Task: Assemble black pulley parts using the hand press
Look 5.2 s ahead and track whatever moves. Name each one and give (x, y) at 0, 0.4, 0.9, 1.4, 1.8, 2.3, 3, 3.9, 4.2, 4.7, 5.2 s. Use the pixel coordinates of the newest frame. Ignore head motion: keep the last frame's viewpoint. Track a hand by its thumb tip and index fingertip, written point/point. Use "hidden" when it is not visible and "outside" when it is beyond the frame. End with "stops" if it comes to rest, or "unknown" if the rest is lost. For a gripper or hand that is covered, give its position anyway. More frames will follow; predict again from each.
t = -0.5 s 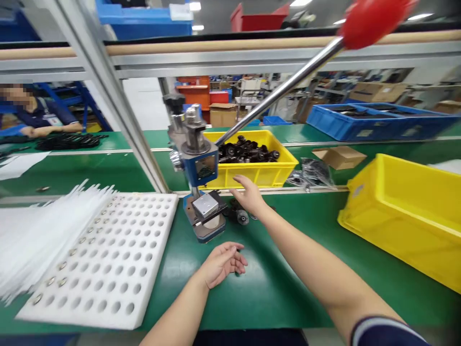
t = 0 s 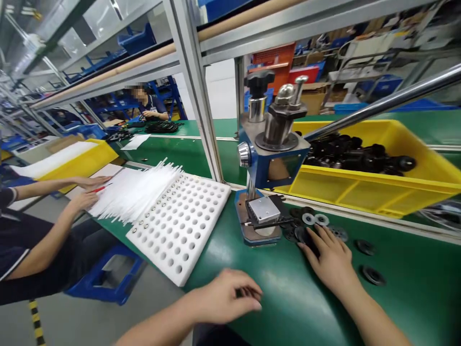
dark cylinder with metal shaft: hidden hidden (159, 203) (238, 262) (287, 271) (290, 269) (286, 265) (268, 259) (267, 255) (268, 262) (264, 255)
flat black pulley disc: (310, 240) (309, 242) (313, 245) (308, 244) (302, 254) (300, 260) (288, 260) (272, 258) (270, 254) (270, 258) (269, 254)
black stepped pulley wheel: (364, 247) (364, 247) (364, 247) (364, 247) (364, 247) (364, 247) (364, 247) (294, 255) (294, 256) (289, 260) (290, 257)
left hand: (261, 305)/(267, 298) (166, 201)/(165, 201) (160, 202)/(161, 203) (237, 247)/(234, 251) (299, 284)/(293, 266) (295, 279)/(294, 268) (297, 274)/(293, 267) (284, 275)/(273, 262) (283, 272)/(275, 261) (278, 270)/(274, 262) (280, 269)/(271, 259)
right hand: (303, 242)/(306, 228) (305, 243)/(304, 233) (307, 244)/(308, 236) (305, 244)/(304, 236) (301, 256)/(298, 248) (303, 265)/(291, 251) (330, 254)/(332, 237) (294, 256)/(289, 248) (289, 259)/(292, 249) (282, 265)/(287, 252) (283, 260)/(289, 249)

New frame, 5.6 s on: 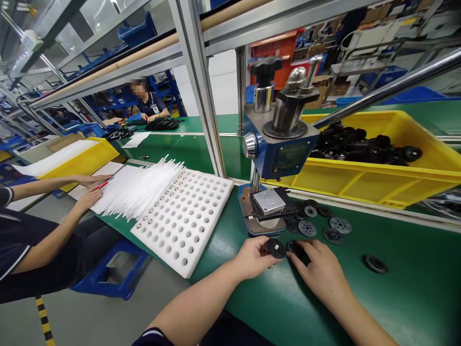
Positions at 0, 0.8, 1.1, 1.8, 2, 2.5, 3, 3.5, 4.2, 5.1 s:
dark cylinder with metal shaft: (271, 250) (275, 258) hidden hidden hidden hidden hidden hidden hidden hidden
flat black pulley disc: (276, 248) (276, 256) (281, 262) (279, 264) (279, 263) (277, 262) (282, 259) (279, 264) stops
black stepped pulley wheel: (296, 251) (294, 260) (285, 265) (282, 267) (282, 265) (280, 263) (286, 258) (281, 265) stops
left hand: (288, 262)/(279, 253) (282, 267)/(285, 260) (278, 265)/(288, 258) (275, 266)/(287, 259) (275, 264)/(285, 259) (277, 266)/(280, 262) (283, 269)/(279, 256) (280, 267)/(285, 257) (281, 268)/(285, 261) (276, 267)/(287, 265)
right hand: (290, 251)/(296, 244) (291, 270)/(294, 249) (285, 274)/(286, 258) (280, 276)/(284, 260) (279, 274)/(283, 259) (277, 273)/(282, 255) (287, 269)/(289, 253) (279, 275)/(283, 257) (282, 273)/(286, 256) (280, 273)/(283, 259)

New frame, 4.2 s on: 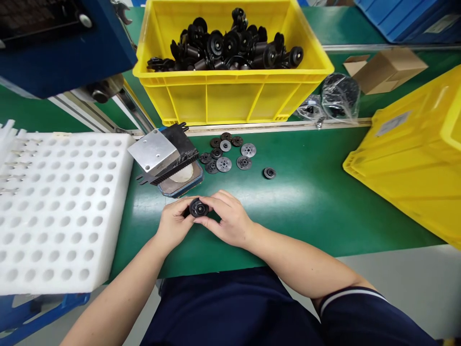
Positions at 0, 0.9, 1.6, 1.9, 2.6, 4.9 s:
dark cylinder with metal shaft: hidden hidden hidden (190, 213) (74, 142) (139, 152)
black stepped pulley wheel: (199, 209) (198, 210) (200, 206) (206, 205) (84, 127) (134, 137)
left hand: (201, 211)/(204, 203) (198, 212)/(206, 206) (201, 212)/(203, 204) (200, 216)/(195, 205) (106, 141)/(101, 126) (168, 157)/(148, 132)
right hand: (197, 221)/(198, 202) (196, 221)/(197, 205) (196, 217)/(197, 202) (205, 210)/(202, 201) (174, 184)/(183, 132) unknown

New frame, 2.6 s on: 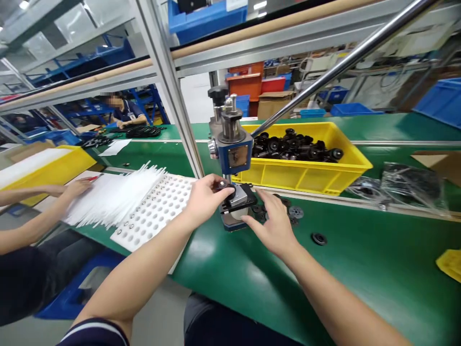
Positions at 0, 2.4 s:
dark cylinder with metal shaft: (220, 187) (232, 195)
steel press lever with red knob: (339, 69) (342, 151)
left hand: (232, 190)/(228, 184) (245, 201)/(236, 188)
right hand: (243, 216)/(254, 191) outside/(421, 97)

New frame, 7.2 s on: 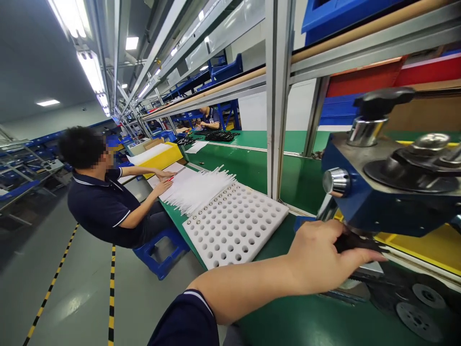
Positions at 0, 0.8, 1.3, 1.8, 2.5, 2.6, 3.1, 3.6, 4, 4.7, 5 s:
black stepped pulley wheel: (351, 238) outside outside outside outside outside outside hidden hidden hidden hidden
dark cylinder with metal shaft: hidden hidden hidden hidden hidden hidden hidden hidden hidden (220, 201) (228, 207)
left hand: (391, 257)/(366, 245) outside outside outside outside outside outside outside (284, 261)/(283, 257) (221, 196)/(218, 194) (222, 201)/(228, 203)

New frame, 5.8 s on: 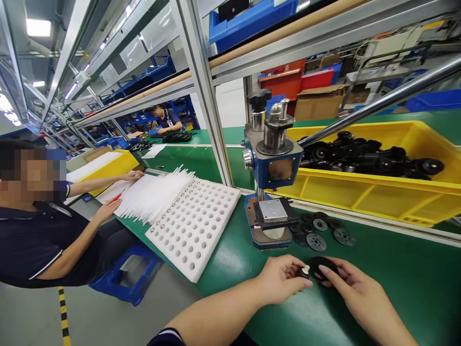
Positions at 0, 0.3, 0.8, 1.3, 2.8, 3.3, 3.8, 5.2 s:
dark cylinder with metal shaft: (304, 273) (304, 273) (305, 275) (309, 273) (294, 264) (298, 267) (298, 271) hidden
flat black pulley disc: (323, 268) (315, 267) (317, 271) (318, 271) (299, 262) (302, 265) (302, 268) (305, 279)
black stepped pulley wheel: (442, 296) (442, 296) (442, 296) (442, 296) (442, 296) (359, 281) (338, 282) (346, 283)
left hand: (321, 289)/(309, 271) (320, 290)/(310, 273) (314, 285)/(311, 278) (317, 284)/(313, 277) (315, 280)/(301, 271) (314, 279)/(298, 265) (311, 283)/(304, 273) (304, 288)/(308, 278)
right hand: (321, 268)/(319, 259) (316, 272)/(312, 261) (322, 276)/(309, 259) (319, 278)/(306, 258) (302, 296)/(295, 263) (343, 273)/(343, 266) (311, 290)/(318, 271) (309, 291)/(311, 269)

